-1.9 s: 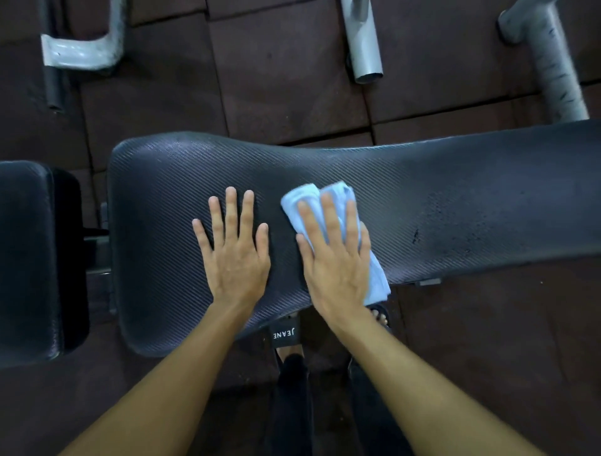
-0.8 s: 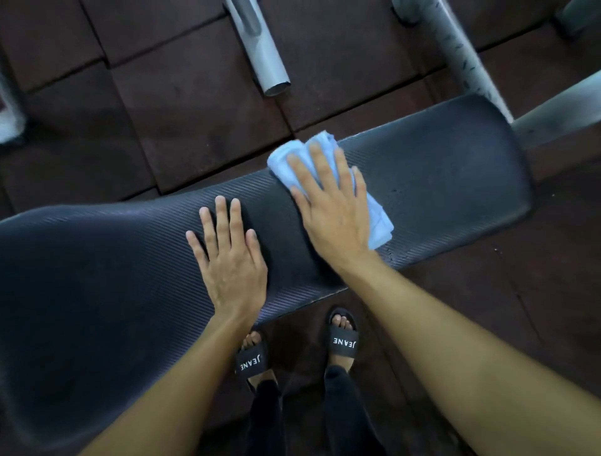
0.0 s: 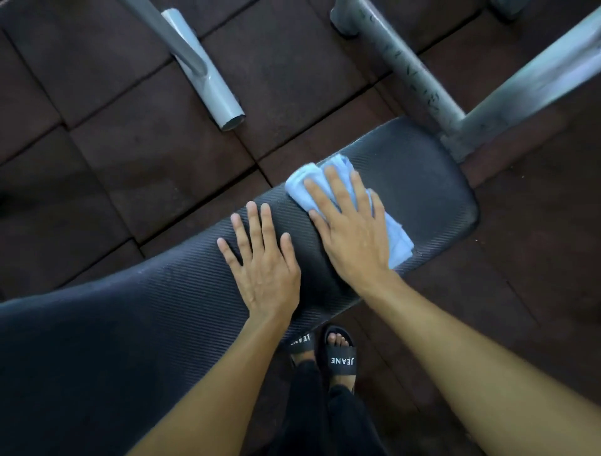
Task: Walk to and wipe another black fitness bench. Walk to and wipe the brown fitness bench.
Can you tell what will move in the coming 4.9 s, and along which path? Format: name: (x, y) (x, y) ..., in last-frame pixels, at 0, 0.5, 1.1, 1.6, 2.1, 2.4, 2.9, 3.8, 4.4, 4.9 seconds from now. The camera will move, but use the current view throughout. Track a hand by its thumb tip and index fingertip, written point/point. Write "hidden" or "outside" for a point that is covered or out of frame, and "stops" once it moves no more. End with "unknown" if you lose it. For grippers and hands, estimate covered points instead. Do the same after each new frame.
light blue folded towel: (348, 212) (468, 194) (410, 150) (419, 170) (398, 165) (190, 281) hidden hidden hidden hidden
left hand: (282, 237)/(259, 209) (352, 205)/(330, 173) (353, 203)/(331, 172) (353, 204)/(332, 174) (296, 243)/(270, 216) (49, 397)/outside unknown
right hand: (318, 210)/(317, 180) (444, 178)/(460, 155) (377, 146)/(378, 117) (391, 175)/(396, 142) (371, 154)/(369, 124) (135, 264)/(117, 213) unknown

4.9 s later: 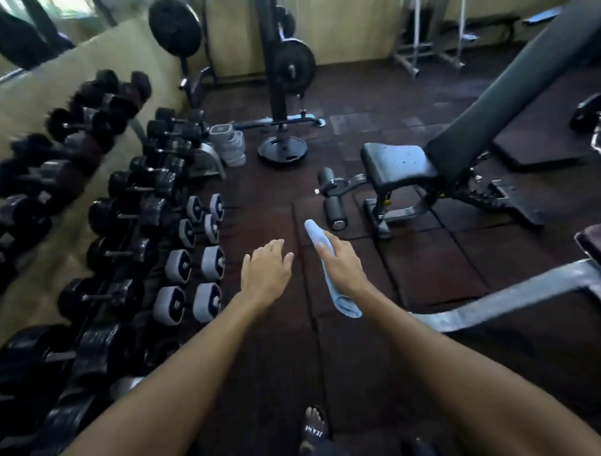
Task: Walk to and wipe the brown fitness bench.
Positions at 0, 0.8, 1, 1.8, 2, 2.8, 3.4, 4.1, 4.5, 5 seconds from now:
light blue folded towel: (330, 268) (563, 188) outside outside outside outside outside outside outside outside
left hand: (290, 253)/(279, 239) (541, 147)/(541, 144) (600, 161)/outside outside outside outside outside outside outside outside
right hand: (318, 240)/(318, 228) (578, 163)/(590, 166) outside outside outside outside outside outside outside outside

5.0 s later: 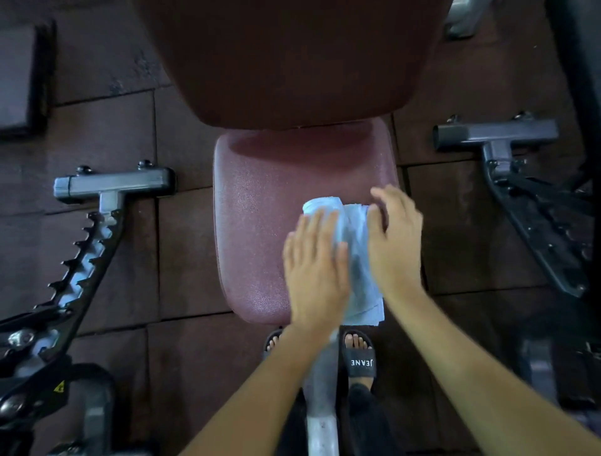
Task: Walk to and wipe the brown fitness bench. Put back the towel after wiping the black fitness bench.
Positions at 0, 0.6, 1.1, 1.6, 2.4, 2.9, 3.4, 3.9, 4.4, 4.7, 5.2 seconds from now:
light blue folded towel: (347, 260) (348, 219) (347, 219) (165, 291) outside outside outside outside outside outside outside
left hand: (337, 244)/(328, 214) (279, 246)/(268, 218) (281, 247)/(270, 218) (87, 333)/(85, 298) outside outside outside outside outside outside outside
right hand: (375, 209)/(373, 193) (321, 224)/(337, 187) (326, 220)/(330, 191) (143, 277)/(130, 246) outside outside outside outside outside outside outside

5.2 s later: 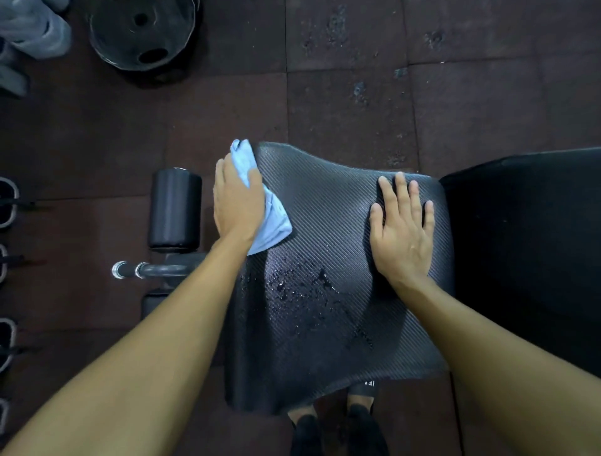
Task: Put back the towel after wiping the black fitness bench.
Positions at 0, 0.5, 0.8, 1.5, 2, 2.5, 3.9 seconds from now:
light blue folded towel: (260, 199) (248, 324) (259, 357) (350, 327) (416, 319) (415, 260) outside
left hand: (249, 169)/(240, 156) (240, 298)/(221, 267) (287, 339)/(255, 305) (381, 324)/(361, 283) (372, 303)/(356, 267) (317, 304)/(306, 266) outside
right hand: (378, 206)/(387, 178) (379, 207)/(388, 178) (388, 240)/(402, 213) (414, 263)/(421, 237) (430, 304)/(437, 275) (391, 255)/(403, 221) outside

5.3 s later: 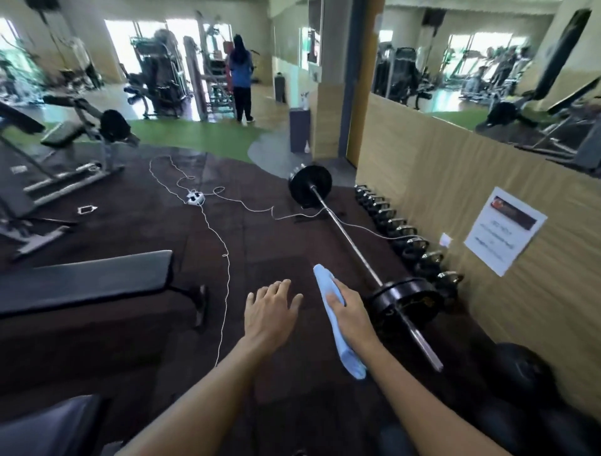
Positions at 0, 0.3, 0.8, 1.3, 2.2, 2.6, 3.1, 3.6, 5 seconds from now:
light blue folded towel: (337, 321) (301, 224) (273, 152) (244, 126) (228, 95) (228, 89) (239, 85) (252, 84) (295, 110)
left hand: (300, 294)/(287, 277) (270, 206)/(260, 200) (250, 145)/(244, 143) (228, 118)/(224, 117) (218, 91)/(215, 91) (219, 84)/(217, 85) (232, 80)/(230, 80) (247, 79)/(247, 79) (293, 108)/(296, 108)
right hand: (325, 291)/(323, 276) (293, 208)/(289, 199) (267, 141)/(265, 136) (239, 116)/(238, 115) (225, 88)/(225, 89) (225, 82)/(226, 84) (237, 80)/(239, 81) (251, 80)/(252, 80) (295, 109)/(297, 110)

